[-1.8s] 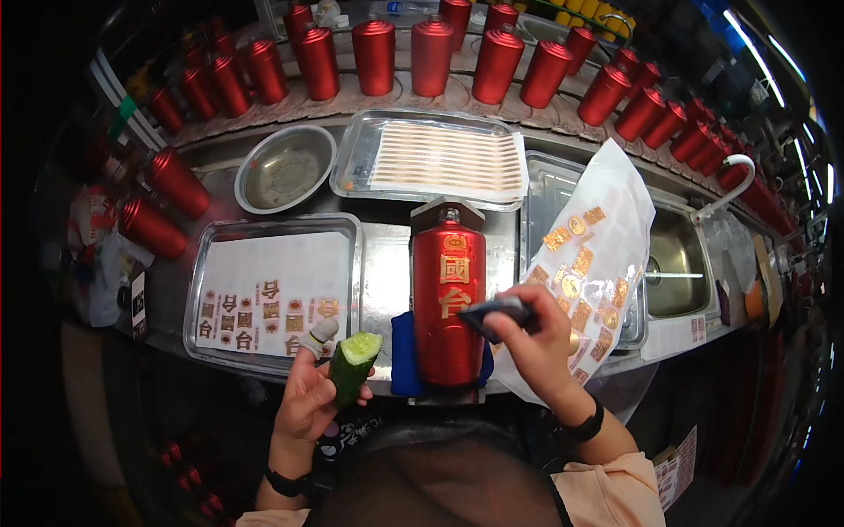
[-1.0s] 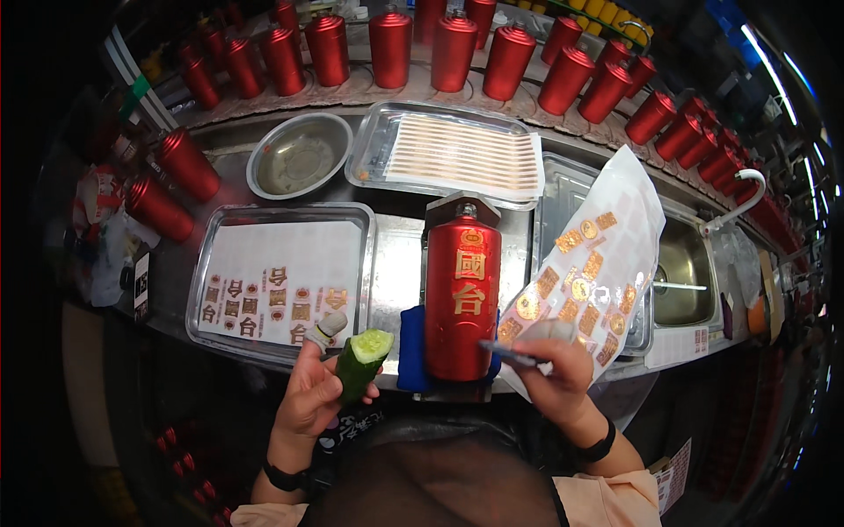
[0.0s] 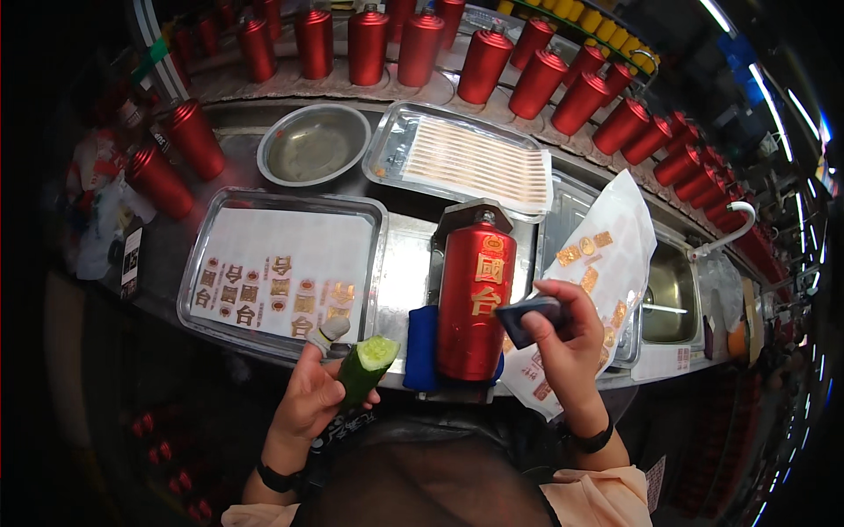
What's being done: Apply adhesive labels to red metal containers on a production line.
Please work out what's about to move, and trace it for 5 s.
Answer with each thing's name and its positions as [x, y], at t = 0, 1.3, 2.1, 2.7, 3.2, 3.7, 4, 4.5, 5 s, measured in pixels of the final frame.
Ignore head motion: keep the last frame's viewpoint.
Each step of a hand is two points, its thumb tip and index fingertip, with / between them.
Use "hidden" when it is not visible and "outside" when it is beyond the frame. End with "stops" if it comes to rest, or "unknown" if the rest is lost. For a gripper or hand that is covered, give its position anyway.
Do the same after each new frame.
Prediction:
partly eaten cucumber: [365, 369] [391, 361] [435, 445] hidden hidden hidden hidden hidden [214, 471]
left hand: [340, 386]/[340, 324] [380, 381]/[375, 311] [379, 497]/[394, 324] unknown
right hand: [526, 318]/[533, 296] [480, 353]/[495, 317] [497, 353]/[500, 326] unknown

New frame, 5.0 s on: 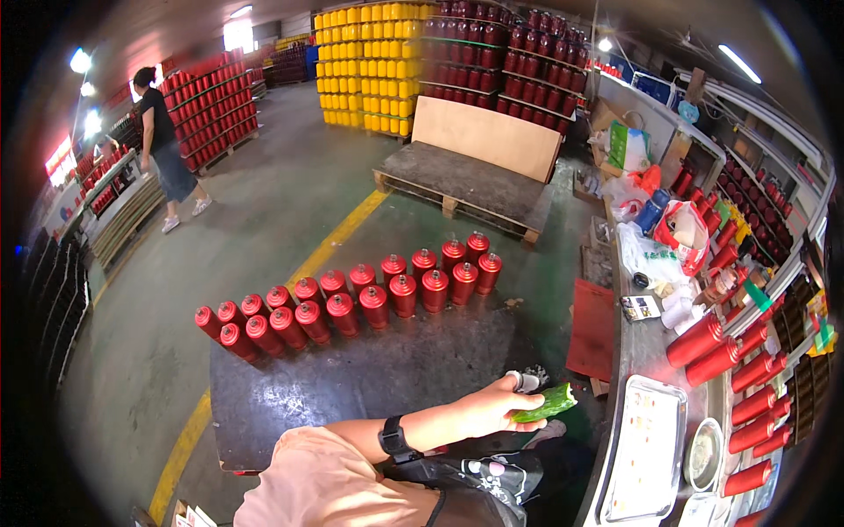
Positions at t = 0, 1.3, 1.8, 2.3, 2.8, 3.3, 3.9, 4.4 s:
partly eaten cucumber: [543, 403] [566, 426] [592, 444] [616, 473] outside [637, 524] [628, 516] outside
left hand: [540, 396]/[542, 384] [563, 412]/[572, 414] [597, 434]/[602, 434] [625, 467]/[628, 455] [656, 519]/[655, 510] [647, 517]/[650, 507] [638, 510]/[641, 498] [628, 521]/[630, 514]

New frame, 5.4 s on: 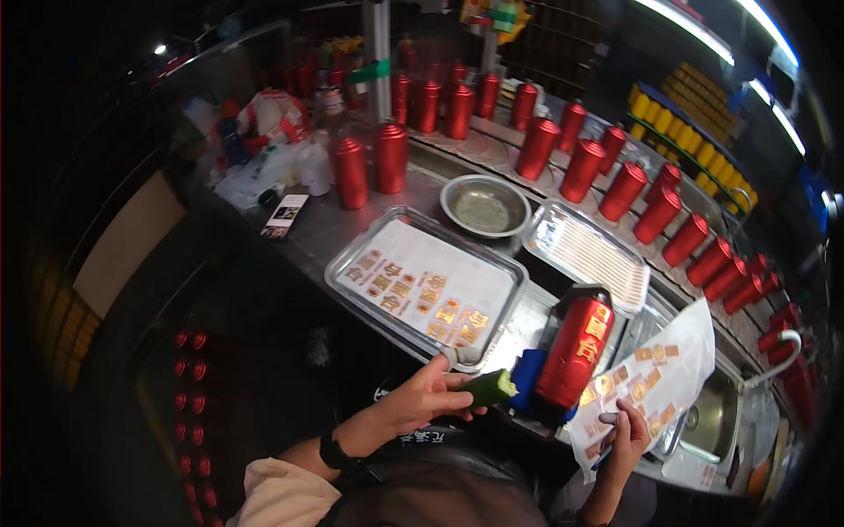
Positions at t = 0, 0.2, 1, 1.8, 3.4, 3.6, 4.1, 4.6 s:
partly eaten cucumber: [488, 389] [471, 394] [452, 354] [425, 330] [434, 331] [425, 330] [427, 336] [430, 337]
dark blue scraper: hidden hidden hidden [638, 209] [614, 193] [609, 198] [628, 214] [628, 210]
plain red metal bottle: [400, 100] [400, 100] [400, 100] [400, 100] [400, 100] [400, 100] [400, 100] [610, 172]
left hand: [468, 399]/[476, 361] [458, 401]/[466, 362] [438, 361]/[444, 328] [410, 325]/[416, 304] [420, 327]/[423, 304] [411, 326]/[413, 305] [413, 330]/[417, 308] [414, 333]/[420, 309]
right hand: [621, 413]/[621, 399] [591, 419]/[607, 399] [646, 279]/[668, 264] [622, 182]/[650, 183] [603, 162]/[623, 150] [599, 167]/[616, 148] [625, 183]/[638, 162] [624, 174]/[646, 167]

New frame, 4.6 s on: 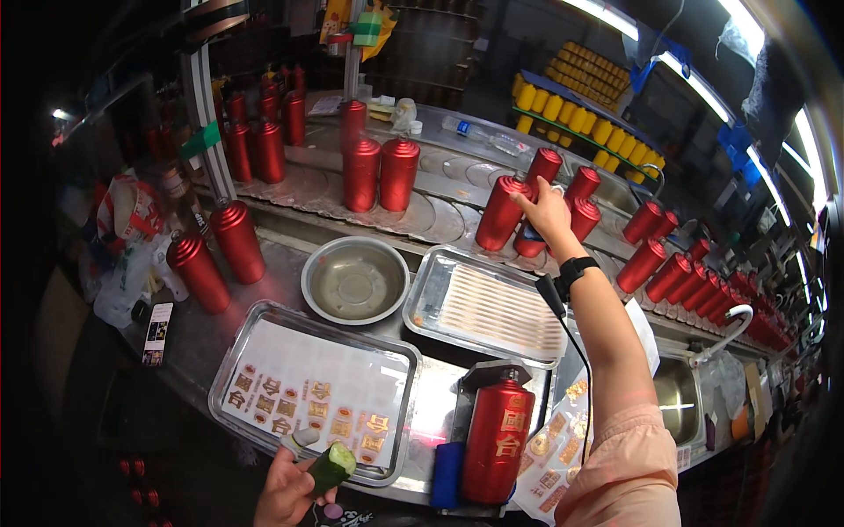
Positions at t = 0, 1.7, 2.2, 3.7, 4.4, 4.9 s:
partly eaten cucumber: [330, 469] [344, 472] [315, 487] [320, 496] [398, 493] outside
dark blue scraper: [530, 233] [590, 249] [411, 245] [592, 393] hidden hidden
plain red metal bottle: [501, 213] [537, 223] [325, 247] [275, 256] stops
left hand: [309, 477]/[310, 434] [321, 476]/[325, 430] [296, 503]/[291, 451] [305, 517]/[302, 450] outside/[379, 456] outside/[420, 475]
right hand: [519, 194]/[544, 177] [590, 198]/[579, 222] [354, 199]/[390, 185] [565, 337]/[558, 329] [527, 483]/[534, 459] [597, 474]/[605, 461]

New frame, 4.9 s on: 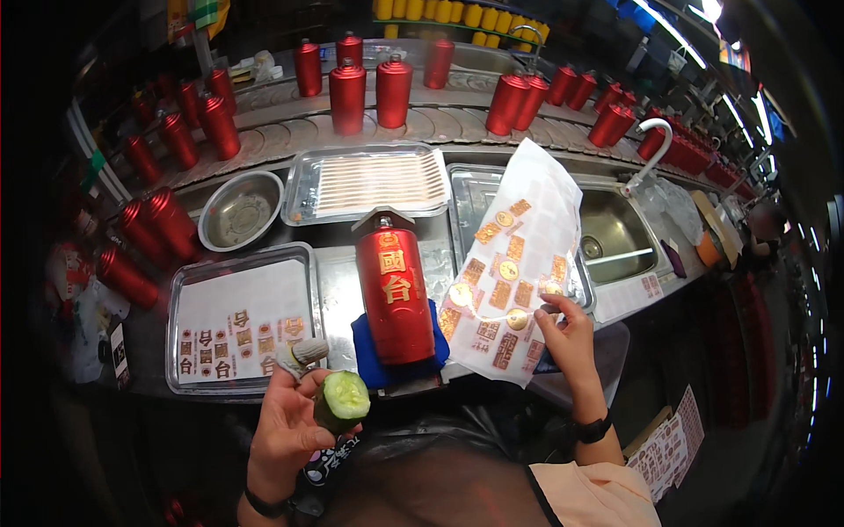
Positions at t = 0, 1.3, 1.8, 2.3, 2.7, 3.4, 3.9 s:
partly eaten cucumber: [340, 402] [344, 385] [341, 379] [365, 376] [369, 367] outside hidden
dark blue scraper: hidden [582, 251] [577, 242] [599, 269] [631, 241] hidden hidden
gold label strip with round medallion: [504, 219] [504, 219] [558, 217] [594, 239] [620, 214] [494, 253] [474, 255]
left hand: [337, 437]/[316, 349] [331, 419]/[318, 338] [326, 408]/[319, 341] [344, 410]/[341, 336] [360, 411]/[338, 322] outside/[214, 437] outside/[172, 496]
right hand: [540, 314]/[545, 298] [577, 222]/[583, 229] [570, 224]/[572, 233] [599, 256]/[609, 254] [627, 202]/[632, 206] [595, 191]/[602, 197] [581, 183]/[589, 189]

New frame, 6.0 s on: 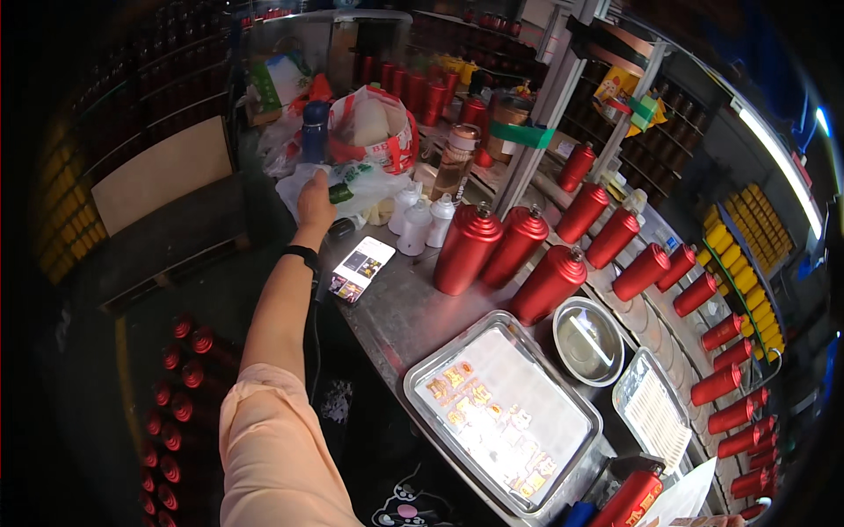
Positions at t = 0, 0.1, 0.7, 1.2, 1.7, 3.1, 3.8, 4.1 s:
gold label strip with round medallion: hidden hidden hidden [697, 496] outside outside stops
left hand: [326, 198]/[323, 179] [325, 199]/[324, 180] [327, 207]/[311, 185] [455, 423]/[448, 406] outside/[612, 517] [589, 505]/[593, 477] [584, 498]/[588, 475] [599, 521]/[604, 482]

